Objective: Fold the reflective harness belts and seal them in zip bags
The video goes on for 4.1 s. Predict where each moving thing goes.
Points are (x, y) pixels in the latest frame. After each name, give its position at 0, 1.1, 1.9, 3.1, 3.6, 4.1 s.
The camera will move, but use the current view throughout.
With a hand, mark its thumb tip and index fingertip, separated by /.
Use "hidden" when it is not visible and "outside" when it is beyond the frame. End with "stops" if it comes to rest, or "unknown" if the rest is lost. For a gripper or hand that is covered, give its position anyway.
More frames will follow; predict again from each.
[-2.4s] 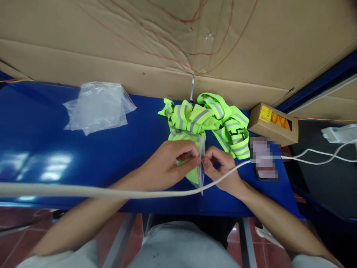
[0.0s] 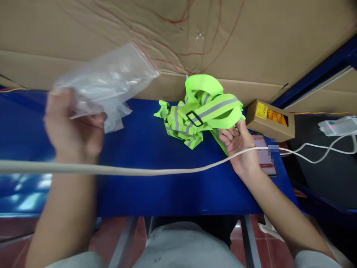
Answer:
empty clear zip bag: (107, 79) (85, 113) (101, 109) hidden (89, 121) (89, 121)
green reflective harness with black buckle: (212, 104) (214, 103) (214, 103) hidden (173, 152) (181, 161)
left hand: (97, 91)/(88, 100) (88, 148)/(82, 151) (116, 100)/(114, 101) unknown
right hand: (241, 120)/(231, 122) (201, 154)/(196, 150) (196, 161)/(190, 159) (197, 158)/(189, 156) (185, 178)/(202, 133) (194, 178)/(190, 164)

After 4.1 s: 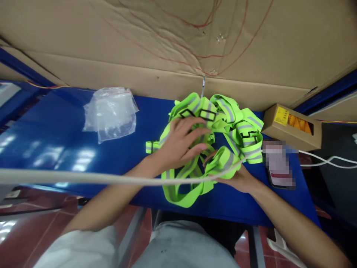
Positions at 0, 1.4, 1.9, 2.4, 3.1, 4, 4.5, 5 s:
green reflective harness with black buckle: (192, 160) (175, 152) (169, 172) (168, 158) (183, 174) (185, 167) (179, 171) (171, 159)
left hand: (205, 146)/(211, 131) (156, 131)/(164, 130) (174, 146)/(168, 131) (161, 118)/(155, 106) (189, 167)/(181, 164) (208, 171)/(211, 158) unknown
right hand: (205, 179)/(202, 164) (218, 162)/(201, 156) (206, 178)/(189, 170) (203, 169)/(192, 157) (203, 173)/(196, 173) (219, 153)/(217, 134) (197, 166)/(198, 153) (206, 153)/(209, 155)

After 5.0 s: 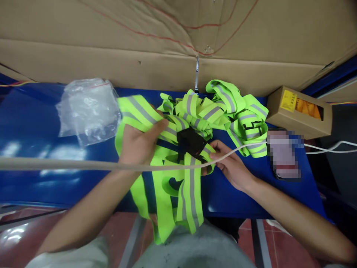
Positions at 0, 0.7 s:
green reflective harness with black buckle: (167, 160) (177, 171)
left hand: (169, 120)/(166, 114) (171, 134)/(165, 137)
right hand: (206, 152)/(209, 153) (197, 171)/(199, 158)

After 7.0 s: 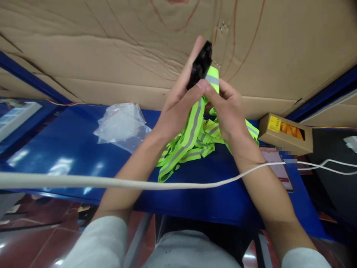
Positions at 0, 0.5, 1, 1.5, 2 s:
green reflective harness with black buckle: (191, 123) (190, 120) (199, 120) (196, 124) (198, 129)
right hand: (200, 82)/(200, 82) (203, 80)/(207, 74) unknown

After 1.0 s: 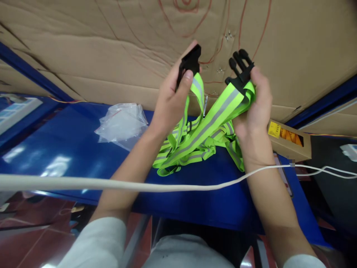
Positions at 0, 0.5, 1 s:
green reflective harness with black buckle: (204, 123) (201, 127) (203, 132)
left hand: (196, 70)/(200, 46) (191, 84)/(194, 43) (201, 95)/(206, 52)

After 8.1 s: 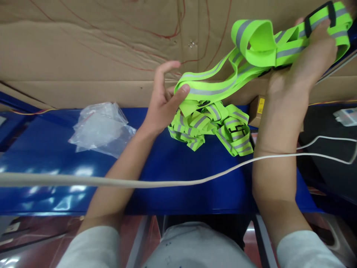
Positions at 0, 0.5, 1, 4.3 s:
green reflective harness with black buckle: (259, 58) (262, 61) hidden (183, 67)
green reflective harness with black sliders: (233, 130) (233, 130) (233, 130) (153, 129)
left hand: (193, 86)/(185, 70) (205, 122)/(203, 91) (197, 121)/(201, 99) (154, 19)/(175, 3)
right hand: outside/(269, 47) (319, 12)/(280, 36) unknown

